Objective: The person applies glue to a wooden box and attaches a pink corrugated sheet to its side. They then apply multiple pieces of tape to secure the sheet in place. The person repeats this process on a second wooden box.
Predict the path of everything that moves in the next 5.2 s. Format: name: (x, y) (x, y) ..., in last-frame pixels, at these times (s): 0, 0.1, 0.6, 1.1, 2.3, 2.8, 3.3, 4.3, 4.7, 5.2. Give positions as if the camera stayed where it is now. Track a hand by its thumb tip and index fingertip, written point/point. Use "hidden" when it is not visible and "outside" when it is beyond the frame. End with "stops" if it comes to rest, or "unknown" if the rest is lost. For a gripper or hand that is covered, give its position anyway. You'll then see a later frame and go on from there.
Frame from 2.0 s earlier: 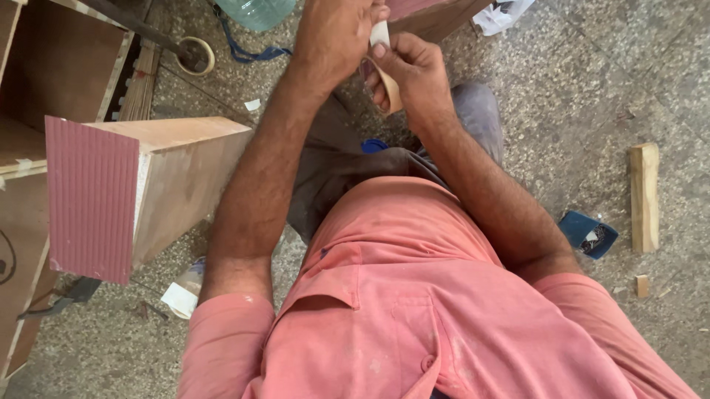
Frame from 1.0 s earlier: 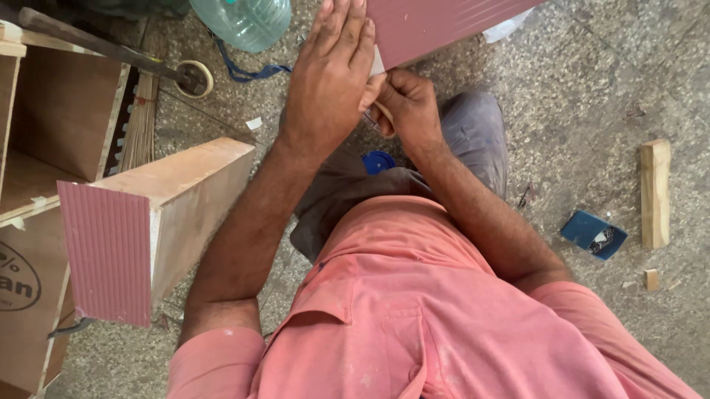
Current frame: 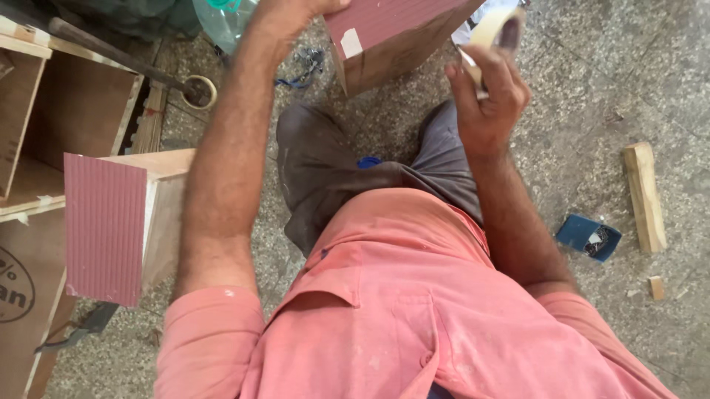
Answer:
masking tape roll: (496, 40) (473, 14) (415, 11) (480, 38) (412, 103) (402, 99) (396, 109) (419, 122) (424, 101) (424, 110)
wooden box with pink corrugated sheet and tape tabs: (394, 28) (390, 28) (373, 31) (422, 24) stops
left hand: outside (342, 1)/outside outside (354, 59)/(341, 14) (409, 67)/(401, 46) (403, 40)/(398, 4) (401, 61)/(395, 18) (401, 66)/(395, 16) (429, 48)/(419, 46) (439, 40)/outside
right hand: (442, 68)/(453, 52) (426, 49)/(440, 25) (388, 39)/(395, 25) (452, 29)/(457, 11) (408, 69)/(396, 80) (399, 67)/(389, 75) (398, 71)/(387, 86) (417, 99)/(407, 108) (423, 66)/(413, 75) (427, 79)/(418, 91)

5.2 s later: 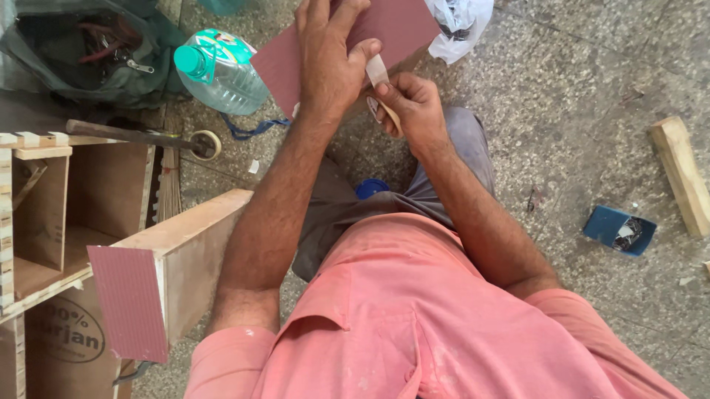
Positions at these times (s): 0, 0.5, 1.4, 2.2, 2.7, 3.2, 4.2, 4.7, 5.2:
masking tape roll: (386, 113) (381, 128) (421, 6) (422, 10) (461, 7) (487, 10) outside (400, 171) (362, 124)
wooden box with pink corrugated sheet and tape tabs: (346, 44) (346, 44) (343, 46) (342, 46) (355, 35) (361, 10) (349, 7) (355, 29) (355, 29)
left hand: (378, 45)/outside (372, 84)/(350, 35) outside outside (313, 94)/(299, 77) (295, 44)/outside (358, 107)/(311, 56) (393, 157)/(385, 128) (352, 79)/(349, 74)
right hand: (380, 83)/(376, 97) (372, 100)/(368, 109) (397, 38)/outside (402, 32)/(409, 7) (444, 4)/outside (481, 0)/outside outside (396, 147)/(387, 151) (354, 92)/(346, 97)

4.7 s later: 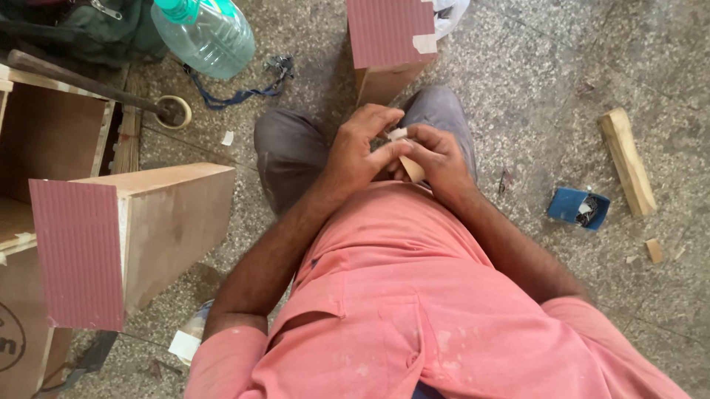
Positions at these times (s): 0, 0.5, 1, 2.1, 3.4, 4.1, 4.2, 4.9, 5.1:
masking tape roll: (407, 163) (372, 113) (377, 122) (375, 131) (422, 134) (411, 142) (411, 145) (384, 192) (400, 176)
left hand: (403, 147)/(398, 118) (367, 66)/(365, 61) (378, 60)/(369, 6) (380, 96)/(380, 37) (425, 90)/(423, 87) (427, 90)/(426, 25) (428, 99)/(425, 42) (427, 121)/(424, 70) (405, 101)/(408, 56)
right hand: (404, 139)/(394, 143) (368, 79)/(358, 85) (373, 97)/(367, 100) (368, 111)/(361, 121) (418, 106)/(408, 108) (414, 116)/(404, 129) (414, 116)/(404, 131) (381, 153)/(377, 157) (394, 150)/(390, 157)

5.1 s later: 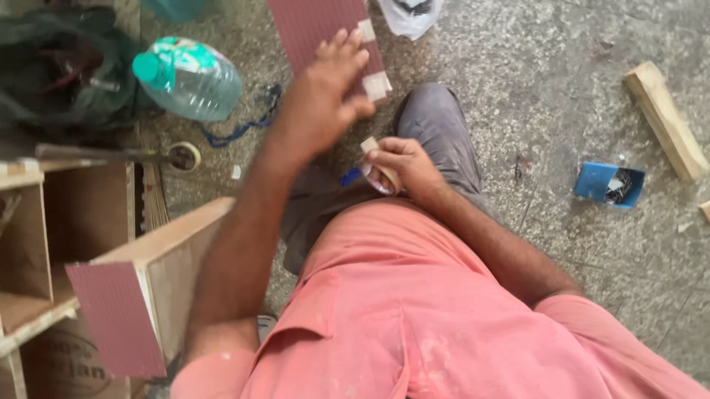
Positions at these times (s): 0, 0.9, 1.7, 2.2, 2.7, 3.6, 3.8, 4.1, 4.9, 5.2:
masking tape roll: (382, 174) (375, 127) (368, 161) (472, 61) (454, 50) (415, 26) (436, 67) (412, 96) (389, 96) (391, 104)
wooden box with pink corrugated sheet and tape tabs: (327, 33) (327, 33) (327, 33) (327, 33) (317, 25) (305, 28) (300, 24) (312, 32) stops
left hand: (367, 97)/(364, 50) (373, 80)/(371, 44) (371, 96)/(368, 40) (332, 108)/(281, 52) (327, 99)/(312, 68) (354, 66)/(351, 23) (349, 58)/(348, 17) (381, 71)/(370, 30) (384, 36)/(371, 11) (387, 40)/outside
right hand: (372, 148)/(369, 155) (373, 99)/(366, 108) (365, 136)/(360, 143) (463, 41)/(459, 39) unknown

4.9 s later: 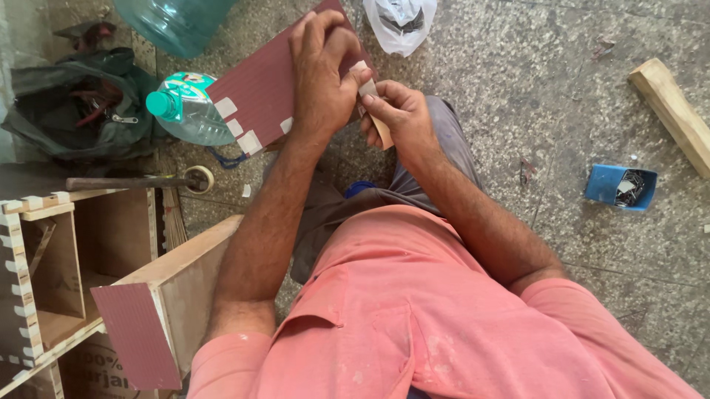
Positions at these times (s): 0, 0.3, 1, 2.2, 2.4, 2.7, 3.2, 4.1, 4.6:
masking tape roll: (377, 124) (381, 131) (383, 127) (424, 137) (440, 62) (396, 9) (401, 1) outside outside
wooden box with pink corrugated sheet and tape tabs: (291, 75) (291, 75) (291, 75) (291, 75) (323, 47) (322, 50) (334, 46) (346, 52) (327, 30)
left hand: (370, 71)/(356, 51) (373, 74)/(352, 13) (379, 93)/(352, 39) (341, 84)/(325, 23) (336, 36)/outside (335, 12)/outside (329, 10)/outside (305, 88)/(295, 64) (256, 91)/(223, 65)
right hand: (368, 99)/(363, 103) (375, 106)/(370, 114) (376, 97)/(369, 110) (423, 114)/(419, 117) (417, 80)/(426, 65) (373, 48)/(374, 11) (370, 43)/(372, 1) (367, 42)/outside (373, 20)/outside

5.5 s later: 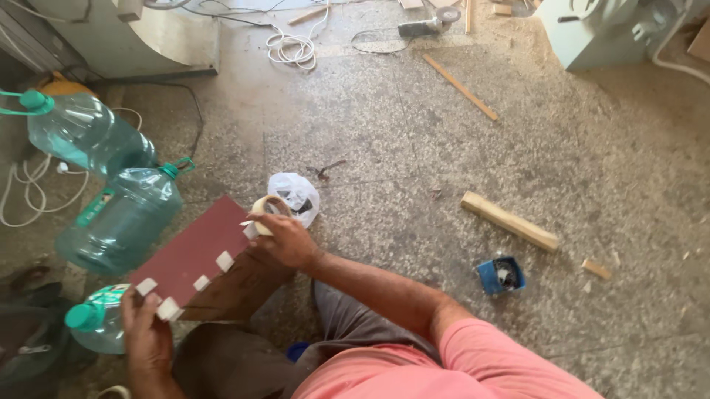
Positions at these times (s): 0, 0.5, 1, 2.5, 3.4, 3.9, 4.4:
masking tape roll: (270, 213) (264, 212) (263, 215) (286, 227) (294, 314) (288, 307) (297, 316)
wooden box with pink corrugated sheet and tape tabs: (202, 262) (203, 261) (199, 265) (223, 265) (218, 294) stops
left hand: (150, 294)/(141, 275) (157, 287)/(155, 275) (154, 290)/(148, 283) (196, 286)/(181, 266) (279, 298)/(272, 290) (271, 270)/(258, 265) (278, 268)/(254, 250)
right hand: (251, 240)/(248, 215) (249, 242)/(245, 214) (249, 244)/(246, 215) (270, 244)/(275, 221) (279, 298)/(275, 305) (272, 285)/(272, 292) (287, 293)/(289, 307)

